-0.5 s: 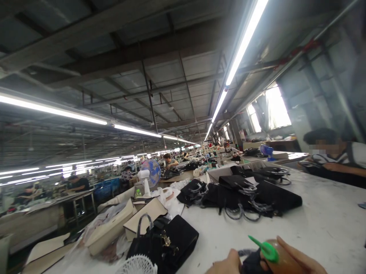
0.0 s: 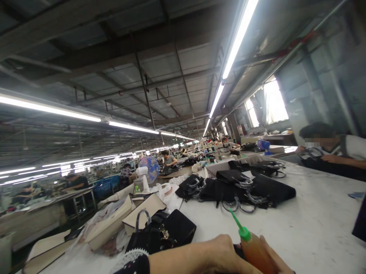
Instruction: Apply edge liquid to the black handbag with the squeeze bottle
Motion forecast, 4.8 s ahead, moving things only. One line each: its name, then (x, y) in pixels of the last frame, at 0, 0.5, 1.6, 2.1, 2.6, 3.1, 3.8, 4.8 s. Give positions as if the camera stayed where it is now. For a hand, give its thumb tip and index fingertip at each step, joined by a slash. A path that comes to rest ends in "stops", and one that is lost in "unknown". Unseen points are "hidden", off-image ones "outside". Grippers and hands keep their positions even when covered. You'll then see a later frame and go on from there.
black handbag with wrapped handles: (240, 254) outside hidden outside outside outside outside outside
left hand: outside/(244, 267) outside/(223, 272) unknown

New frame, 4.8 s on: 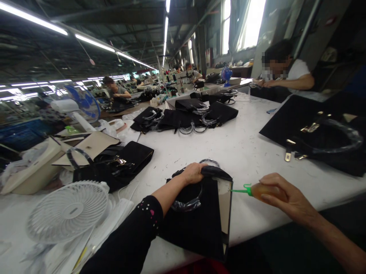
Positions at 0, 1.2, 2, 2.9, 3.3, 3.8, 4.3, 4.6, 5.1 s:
squeeze bottle with green nozzle: (267, 192) (266, 208) (268, 220) (268, 240) (266, 241) (266, 239) (267, 244) (268, 245) (268, 249)
left hand: (205, 175)/(208, 174) (205, 176)/(208, 175) (207, 176)/(209, 174) (204, 178)/(208, 177) (194, 179)/(202, 175) (194, 182)/(202, 177) (193, 183)/(200, 179) (192, 184)/(200, 182) (191, 186)/(198, 182)
right hand: (261, 193)/(260, 184) (265, 212)/(262, 200) (268, 233)/(264, 217) (267, 248)/(261, 231) (265, 246)/(258, 231) (263, 242)/(257, 228) (264, 247)/(259, 232) (265, 248)/(260, 233) (267, 255)/(258, 240)

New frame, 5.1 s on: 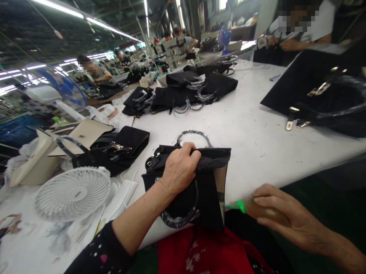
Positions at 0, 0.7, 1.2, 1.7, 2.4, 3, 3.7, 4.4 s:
black handbag with wrapped handles: (192, 187) (190, 180) (184, 178) (179, 186) (180, 193) (179, 200) (179, 203) (181, 209)
squeeze bottle with green nozzle: (262, 209) (257, 201) (251, 186) (251, 188) (252, 201) (254, 204) (258, 206) (259, 212)
left hand: (187, 163)/(194, 158) (185, 162)/(192, 159) (177, 169)/(184, 172) (175, 180)/(184, 184) (173, 192)/(187, 190) (173, 199)/(185, 198) (173, 205)/(186, 202) (174, 214)/(189, 208)
right hand: (261, 214)/(253, 203) (257, 209)/(250, 197) (251, 191)/(240, 179) (253, 194)/(245, 183) (253, 205)/(244, 195) (253, 210)/(247, 198) (257, 216)/(252, 201) (257, 219)/(252, 202)

